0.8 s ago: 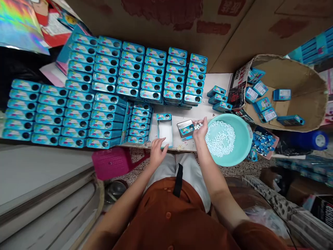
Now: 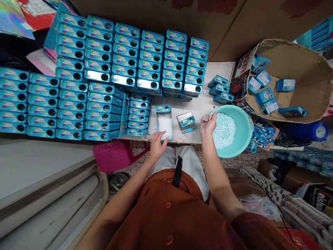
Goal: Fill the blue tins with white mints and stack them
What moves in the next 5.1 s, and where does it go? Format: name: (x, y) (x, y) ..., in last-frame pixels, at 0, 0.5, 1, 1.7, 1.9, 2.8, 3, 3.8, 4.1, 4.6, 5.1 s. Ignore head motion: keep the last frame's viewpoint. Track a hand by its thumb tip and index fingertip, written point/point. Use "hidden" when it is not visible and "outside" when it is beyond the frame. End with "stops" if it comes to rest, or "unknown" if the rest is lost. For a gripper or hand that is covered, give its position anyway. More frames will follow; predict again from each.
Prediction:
left hand: (167, 138)/(167, 132) (172, 138)/(172, 132) (183, 135)/(184, 127) (185, 132)/(183, 123) (185, 132)/(184, 122) (191, 129)/(189, 120) (181, 132)/(179, 122) (175, 143)/(174, 136) (177, 142)/(177, 135) (169, 144)/(168, 137) (163, 145)/(161, 138)
right hand: (218, 111)/(211, 120) (219, 121)/(213, 128) (216, 114)/(207, 118) (207, 110)/(195, 116) (207, 111)/(195, 116) (223, 125)/(218, 127) (216, 125)/(215, 125) (211, 130)/(209, 134) (221, 125)/(218, 132) (214, 108)/(206, 117) (209, 106)/(201, 116)

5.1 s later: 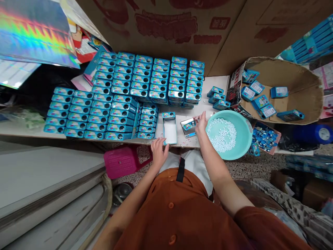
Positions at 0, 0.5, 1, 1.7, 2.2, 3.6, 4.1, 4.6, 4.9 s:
blue mint tin: (189, 126) (189, 126) (189, 126) (191, 125) (190, 127) hidden (170, 120) stops
blue mint tin: (216, 91) (216, 91) (216, 91) (216, 91) (216, 91) (216, 91) (216, 92) (211, 127) (204, 141)
blue mint tin: (218, 97) (218, 97) (218, 97) (218, 97) (218, 97) (218, 97) (219, 98) (217, 132) (211, 148)
left hand: (168, 145)/(167, 139) (169, 144)/(168, 138) (177, 141)/(175, 135) (191, 130)/(189, 119) (187, 131)/(188, 125) (215, 101)/(222, 88) (214, 99)/(217, 91) (217, 137)/(213, 122) (212, 156)/(209, 135)
right hand: (207, 110)/(201, 119) (220, 113)/(213, 122) (224, 120)/(217, 127) (221, 134)/(218, 135) (208, 135)/(205, 137) (203, 140)/(202, 147) (222, 139)/(220, 142) (219, 140)/(221, 129) (211, 156)/(211, 139)

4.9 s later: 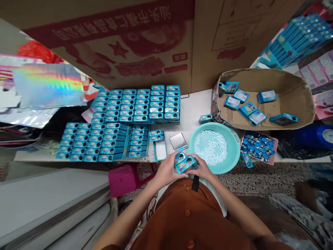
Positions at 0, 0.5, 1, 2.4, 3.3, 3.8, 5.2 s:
blue mint tin: (180, 158) (173, 147) (178, 141) (182, 144) (177, 140) stops
blue mint tin: (186, 165) (208, 163) (227, 173) (185, 125) (189, 128) stops
left hand: (186, 173)/(181, 152) (172, 153)/(172, 145) (176, 146)/(177, 137) (187, 129)/(185, 122) (178, 140)/(179, 133) (163, 156)/(164, 152) (153, 160)/(155, 156)
right hand: (187, 173)/(187, 156) (200, 170)/(207, 163) (225, 179)/(231, 173) (209, 154)/(213, 152) (208, 143)/(205, 147) (192, 132)/(190, 137) (189, 129)/(184, 137)

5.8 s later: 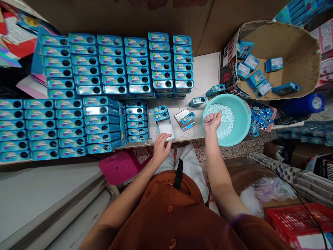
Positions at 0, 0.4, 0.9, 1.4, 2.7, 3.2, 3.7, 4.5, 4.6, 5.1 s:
left hand: (171, 141)/(172, 136) (176, 140)/(178, 136) (172, 141)/(173, 137) (170, 141)/(171, 138) (179, 136)/(178, 133) (187, 133)/(185, 130) (186, 129)/(186, 128) (185, 126)/(179, 118) (183, 128)/(178, 120) (185, 127)/(179, 118)
right hand: (222, 110)/(215, 119) (214, 102)/(207, 110) (206, 102)/(199, 110) (204, 103)/(197, 110) (231, 119)/(225, 125) (219, 124)/(218, 127) (200, 117)/(196, 116) (217, 121)/(215, 120) (221, 126)/(218, 124) (221, 132)/(218, 131)

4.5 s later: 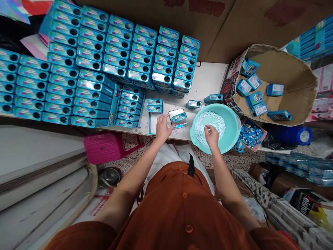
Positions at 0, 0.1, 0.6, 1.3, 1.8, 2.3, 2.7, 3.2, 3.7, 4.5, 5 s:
blue mint tin: (179, 117) (179, 117) (179, 117) (157, 122) (156, 116) stops
blue mint tin: (194, 104) (194, 104) (194, 104) (194, 104) (194, 104) (196, 105) (180, 115) (178, 118) stops
left hand: (174, 124)/(170, 115) (172, 126)/(169, 117) (174, 125)/(171, 115) (156, 127)/(160, 118) (157, 121)/(159, 112) (193, 108)/(197, 101) (181, 119)/(182, 111) (173, 114)/(172, 108) (170, 112)/(169, 113) (198, 93)/(198, 93) (197, 89)/(199, 89)
right hand: (206, 128)/(204, 126) (208, 133)/(207, 131) (207, 139)/(205, 138) (201, 139)/(200, 138) (202, 143)/(200, 142) (210, 146)/(207, 144) (216, 145)/(212, 144) (214, 143)/(211, 142) (214, 142)/(211, 140) (214, 137)/(211, 136) (208, 122)/(207, 119)

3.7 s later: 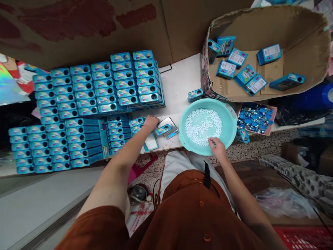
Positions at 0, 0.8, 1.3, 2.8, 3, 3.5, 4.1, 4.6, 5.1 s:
left hand: (157, 125)/(157, 126) (178, 95)/(179, 95) (177, 92)/(178, 91) (146, 166)/(147, 162) (140, 169)/(142, 164) (136, 173)/(139, 168) (138, 174)/(140, 170) (136, 174)/(139, 170) (135, 175)/(138, 170)
right hand: (210, 141)/(207, 140) (208, 136)/(205, 135) (198, 121)/(197, 119) (203, 130)/(199, 135) (204, 132)/(202, 139) (190, 126)/(188, 132) (174, 110)/(173, 120) (171, 112)/(169, 121) (170, 112)/(168, 123)

